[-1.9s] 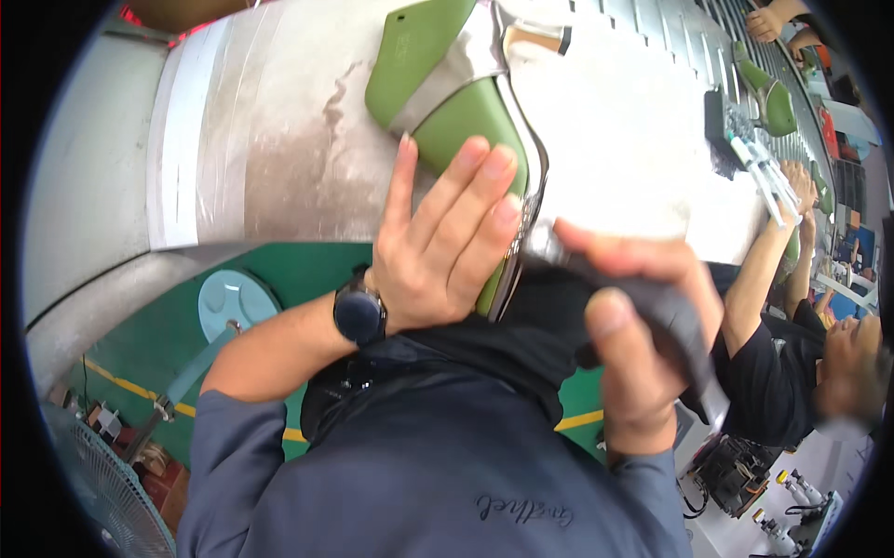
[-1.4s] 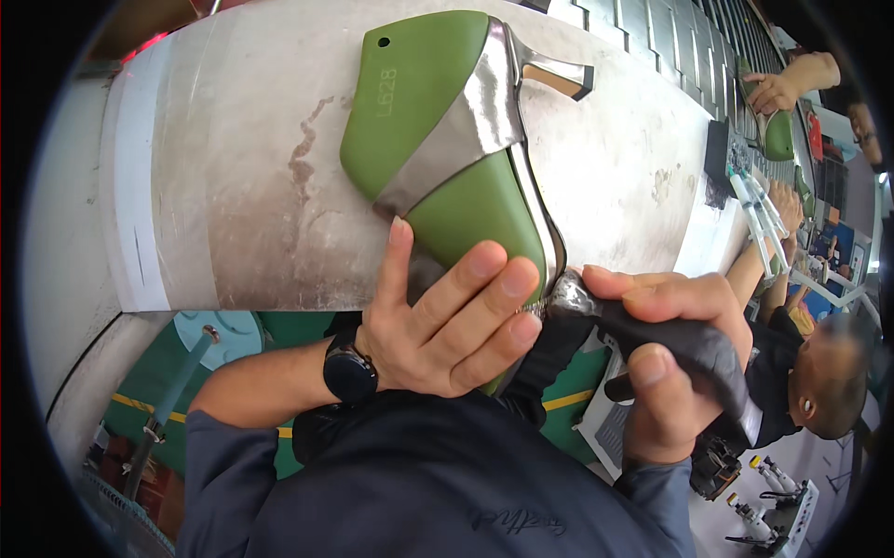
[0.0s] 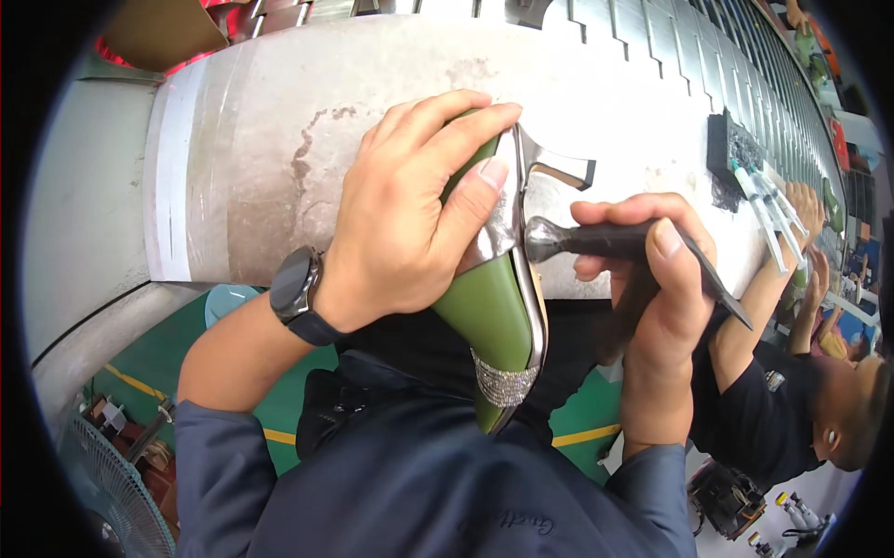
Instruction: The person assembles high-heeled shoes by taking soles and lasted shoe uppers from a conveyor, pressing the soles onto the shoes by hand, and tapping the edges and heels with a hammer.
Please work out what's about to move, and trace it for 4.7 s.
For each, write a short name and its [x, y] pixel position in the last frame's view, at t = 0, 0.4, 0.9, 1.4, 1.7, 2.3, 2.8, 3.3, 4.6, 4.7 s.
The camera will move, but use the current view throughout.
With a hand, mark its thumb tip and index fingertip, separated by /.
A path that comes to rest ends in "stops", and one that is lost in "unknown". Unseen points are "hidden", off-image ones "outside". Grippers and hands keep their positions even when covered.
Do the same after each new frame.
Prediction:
black shoemaker's hammer: [636, 244] [629, 237] [636, 208] [645, 210] [654, 292] [670, 347] [676, 364] [647, 212] stops
silver high-heeled shoe on green last: [492, 265] [503, 292] [496, 269] [489, 263] [488, 268] [479, 233] [475, 234] [476, 238] [701, 32] [701, 32]
tan sole with silver heel: hidden hidden hidden hidden hidden hidden hidden [609, 14] outside outside
left hand: [477, 163]/[502, 110] [480, 171]/[502, 116] [488, 157]/[517, 123] [488, 153]/[517, 123] [499, 370]/[589, 248] [499, 340]/[571, 260] [505, 336]/[573, 257] [507, 311]/[549, 241] outside outside
right hand: [653, 222]/[613, 202] [641, 218]/[610, 202] [634, 175]/[604, 184] [625, 184]/[596, 194] [631, 255]/[608, 252] [691, 348]/[658, 305] [709, 369]/[678, 329] [652, 249]/[689, 185] [590, 36]/[601, 9] [599, 26]/[589, 4]

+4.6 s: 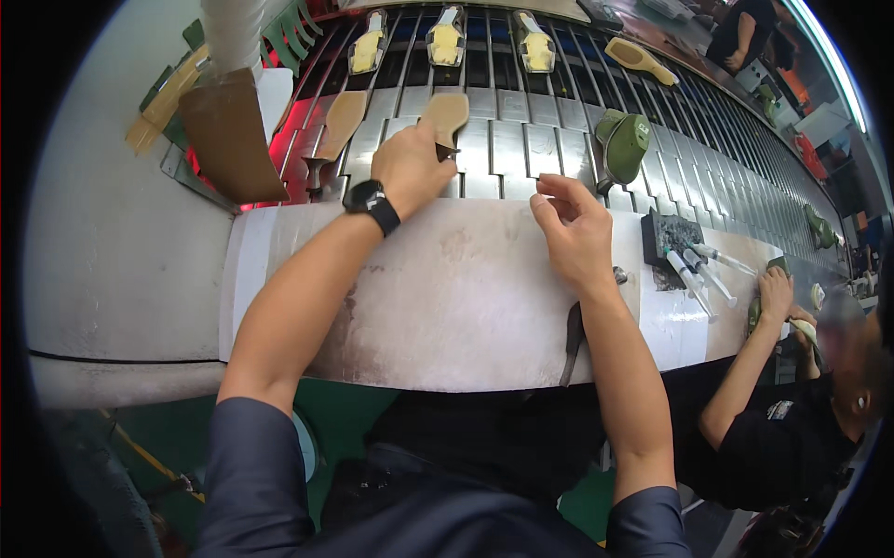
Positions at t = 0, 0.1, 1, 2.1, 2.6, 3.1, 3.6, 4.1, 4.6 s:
silver shoe upper on green last: [446, 39] [446, 39] [438, 39] [365, 311] [343, 322] [369, 411] [393, 450] [358, 307] [362, 424]
tan sole with silver heel: [444, 121] [488, 153] [540, 188] [511, 241] [514, 238] [516, 242] [512, 372] [512, 378] [562, 396]
left hand: [451, 165]/[435, 145] [491, 179]/[487, 151] [436, 59]/[398, 37] [331, 338]/[289, 303] [318, 342]/[286, 307] [417, 428]/[435, 422] [402, 411]/[427, 405] [212, 260]/[246, 192] [363, 310]/[370, 211]
right hand: [533, 197]/[542, 170] [534, 191]/[530, 172] [500, 228]/[499, 200] [477, 332]/[494, 310] [520, 244]/[508, 296] [514, 317]/[535, 286] [556, 409]/[509, 398] [565, 396]/[505, 397] [540, 472]/[520, 437]

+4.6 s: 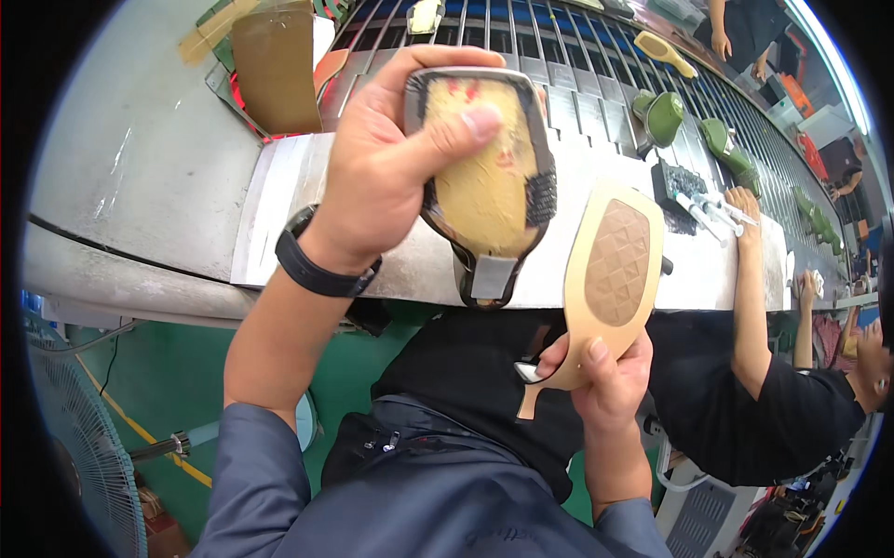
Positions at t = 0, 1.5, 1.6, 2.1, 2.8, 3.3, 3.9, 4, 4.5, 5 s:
silver shoe upper on green last: [482, 174] [449, 213] [449, 218] [483, 211] [517, 211] [458, 239] [431, 247] [425, 241] [402, 225] [413, 226]
tan sole with silver heel: [601, 293] [529, 294] [530, 295] [571, 244] [592, 202] [499, 324] [423, 324] [395, 299] [374, 275] [376, 275]
left hand: [483, 109]/[491, 57] [521, 226]/[547, 155] [522, 230]/[551, 158] [488, 60]/[594, 103] [567, 129]/[591, 79] [448, 245]/[442, 221] [409, 241]/[342, 209] [385, 205]/[336, 172] [336, 184]/[317, 163] [319, 173]/[299, 156]
right hand: [596, 337]/[571, 312] [531, 325]/[515, 336] [535, 325]/[518, 334] [591, 257]/[539, 262] [634, 205]/[583, 200] [501, 357]/[503, 353] [413, 369]/[426, 335] [419, 349]/[435, 321] [424, 303]/[453, 297] [421, 292]/[461, 295]

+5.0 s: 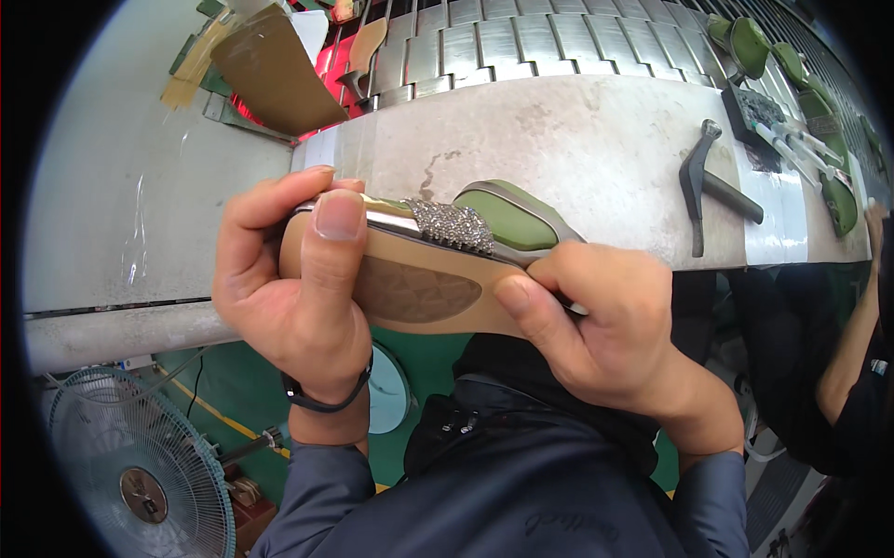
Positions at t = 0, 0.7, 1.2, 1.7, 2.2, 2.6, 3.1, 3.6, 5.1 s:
silver shoe upper on green last: [475, 223] [594, 235] [528, 258] [512, 268] [532, 234] [550, 222] [555, 224] [563, 220] [559, 194]
tan sole with silver heel: [440, 290] [624, 203] [568, 275] [544, 275] [571, 232] [591, 229] [596, 228] [604, 219] [569, 241]
left hand: [341, 193]/[318, 173] [447, 140]/[524, 142] [475, 103]/[571, 144] [428, 135]/[568, 146] [565, 67]/[588, 97] [583, 69]/[593, 95] [576, 56]/[585, 93] [552, 32]/[590, 83] [538, 290]/[516, 203]
right hand: [498, 293]/[545, 291] [752, 232]/[712, 199] [588, 233]/[572, 164] [558, 223]/[552, 192] [571, 137]/[570, 110] [584, 193]/[611, 205] [571, 184]/[618, 201] [575, 146]/[591, 126] [586, 230]/[598, 149]

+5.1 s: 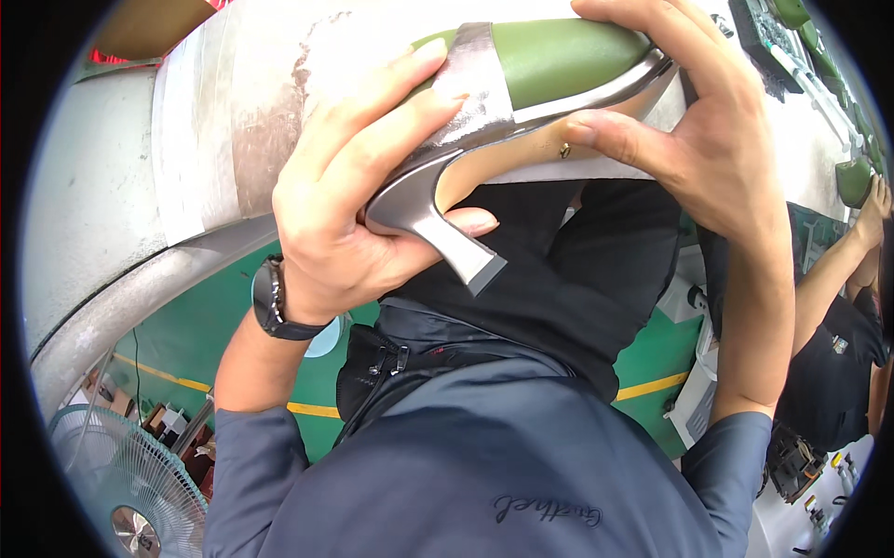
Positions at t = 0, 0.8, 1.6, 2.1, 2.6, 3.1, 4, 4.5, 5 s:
black shoemaker's hammer: hidden hidden [690, 113] [791, 103] [792, 79] [787, 118] [642, 250] [682, 190] [787, 160]
silver shoe upper on green last: [524, 70] [513, 79] [567, 58] [597, 63] [602, 70] [597, 72] [576, 63] [571, 72] hidden
tan sole with silver heel: [538, 146] [474, 189] [570, 128] [608, 115] [613, 118] [595, 113] [567, 136] [555, 140] hidden
left hand: [483, 218]/[447, 82] [491, 199]/[481, 95] [598, 108]/outside [604, 120]/outside [587, 129]/outside [589, 125]/outside [586, 68]/[581, 13] [648, 87]/[595, 28] unknown
right hand: [566, 131]/[600, 12] [527, 166]/[504, 25] [706, 123]/[696, 76] [763, 66]/[728, 34] [764, 37]/[731, 23] [750, 83]/[725, 53] [576, 213]/[611, 147] [580, 197]/[577, 139] [765, 108]/[739, 84]

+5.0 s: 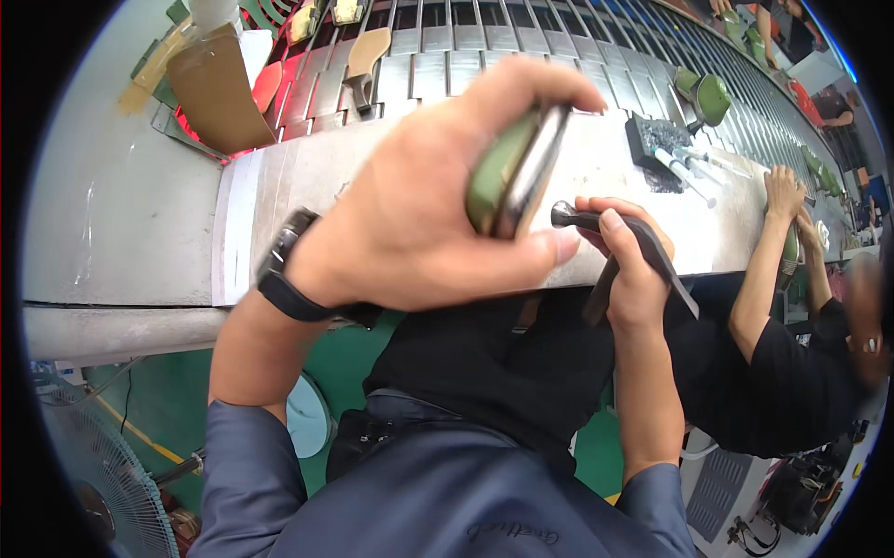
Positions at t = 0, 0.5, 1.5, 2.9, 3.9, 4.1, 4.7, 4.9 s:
black shoemaker's hammer: [631, 237] [715, 303] [541, 296] [518, 288] [525, 249] [515, 202] [486, 159] [476, 123]
silver shoe upper on green last: [510, 167] [476, 253] [416, 236] [414, 240] [416, 232] [417, 239] [434, 247] [426, 241]
tan sole with silver heel: [542, 174] [568, 304] [453, 241] [458, 234] [458, 232] [461, 226] [480, 236] [473, 231]
left hand: [541, 230]/[580, 96] [566, 276]/[616, 178] [472, 307]/[436, 267] [449, 286]/[442, 262] [455, 295]/[448, 272] [460, 303]/[450, 276] [471, 332]/[463, 294] [468, 325]/[459, 289]
right hand: [608, 210]/[595, 201] [748, 328]/[694, 238] [534, 293]/[514, 271] [486, 290]/[499, 264] [508, 243]/[504, 240] [497, 189]/[497, 207] [476, 134]/[475, 159] [447, 122]/[457, 148]

